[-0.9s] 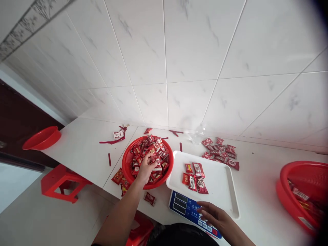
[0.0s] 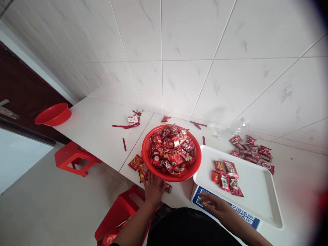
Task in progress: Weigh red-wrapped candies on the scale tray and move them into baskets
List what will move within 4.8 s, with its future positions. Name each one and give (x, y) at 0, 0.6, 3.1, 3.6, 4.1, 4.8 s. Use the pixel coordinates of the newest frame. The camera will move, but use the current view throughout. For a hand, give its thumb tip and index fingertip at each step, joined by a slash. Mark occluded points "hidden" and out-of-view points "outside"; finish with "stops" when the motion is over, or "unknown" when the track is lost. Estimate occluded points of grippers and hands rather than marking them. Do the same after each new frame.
red and gold foil candy: (166, 119) (166, 119) (166, 119) (170, 115) (176, 130) (209, 177)
bunch of red and gold candy packets: (140, 167) (134, 162) (146, 123) stops
left hand: (163, 184)/(157, 172) (157, 177)/(150, 164) (164, 124)/(165, 123) (169, 112)/(167, 112) (176, 125)/(177, 123) (200, 169)/(199, 166)
right hand: (202, 201)/(196, 196) (190, 196)/(186, 192) unknown

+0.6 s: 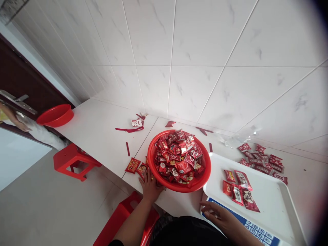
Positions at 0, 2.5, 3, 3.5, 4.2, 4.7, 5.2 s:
red and gold foil candy: (170, 124) (170, 124) (176, 120) (184, 136) (222, 189) (264, 188) (254, 183)
bunch of red and gold candy packets: (138, 168) (150, 127) stops
left hand: (162, 185)/(154, 171) (169, 129)/(170, 128) (176, 116)/(173, 116) (185, 131)/(185, 129) (213, 180)/(211, 176) (203, 181)/(204, 172) (201, 178)/(202, 169)

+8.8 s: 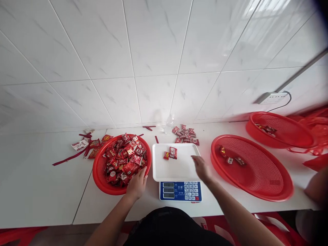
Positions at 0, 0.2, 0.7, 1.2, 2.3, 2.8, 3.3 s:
red and white candy packet: (173, 153) (173, 153) (172, 155) (224, 156) stops
right hand: (195, 160)/(190, 156) (214, 154)/(213, 148) (169, 158)/(168, 154) (194, 152)/(192, 145) (198, 152)/(198, 151) unknown

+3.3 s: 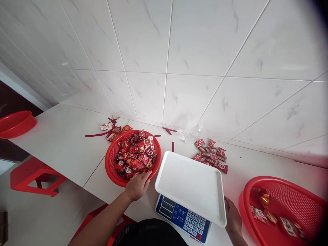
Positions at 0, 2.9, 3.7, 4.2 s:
pile of small red and white candies: (211, 154) (199, 151) (190, 147) (189, 148)

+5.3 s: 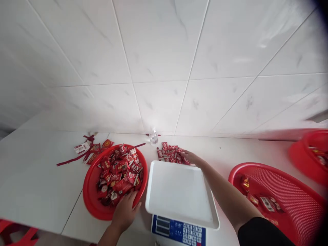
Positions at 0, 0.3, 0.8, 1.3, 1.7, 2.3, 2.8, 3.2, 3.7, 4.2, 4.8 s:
long dark red candy packet: hidden hidden hidden hidden (141, 193) (187, 197) (194, 198) stops
large red snack packet: hidden hidden hidden (109, 211) (108, 235) outside outside (181, 240) (177, 239) stops
small orange-red candy: hidden hidden hidden hidden hidden hidden (168, 197) (168, 188) (164, 184) stops
small dark red candy: hidden hidden hidden hidden hidden hidden (155, 242) (156, 215) (163, 213) stops
left hand: (138, 201)/(138, 191) (133, 194)/(131, 183) (130, 192)/(135, 183) (125, 187)/(127, 188) (133, 187)/(133, 185) (163, 196)/(159, 188) (169, 190)/(167, 189) (166, 184)/(164, 176) (152, 188)/(155, 183) (118, 199)/(121, 185) (111, 183)/(113, 176)
right hand: (182, 151)/(183, 150) (186, 172)/(184, 167) (167, 219)/(166, 207) (165, 218)/(163, 206) (163, 213)/(162, 196) (188, 199)/(186, 189) (172, 215)/(169, 203) (187, 208)/(195, 191) (173, 220)/(170, 202) (167, 211)/(166, 196) (173, 221)/(173, 205)

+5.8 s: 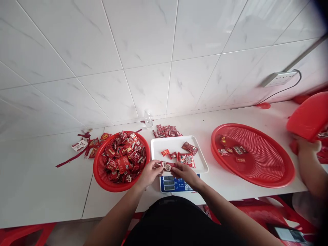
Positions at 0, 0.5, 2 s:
red candy packet with white emblem: (167, 167) (173, 141) (173, 141)
left hand: (163, 166)/(162, 164) (127, 173)/(128, 161) (166, 153)/(166, 150)
right hand: (171, 165)/(170, 170) (185, 169)/(183, 160) (184, 175)/(178, 165)

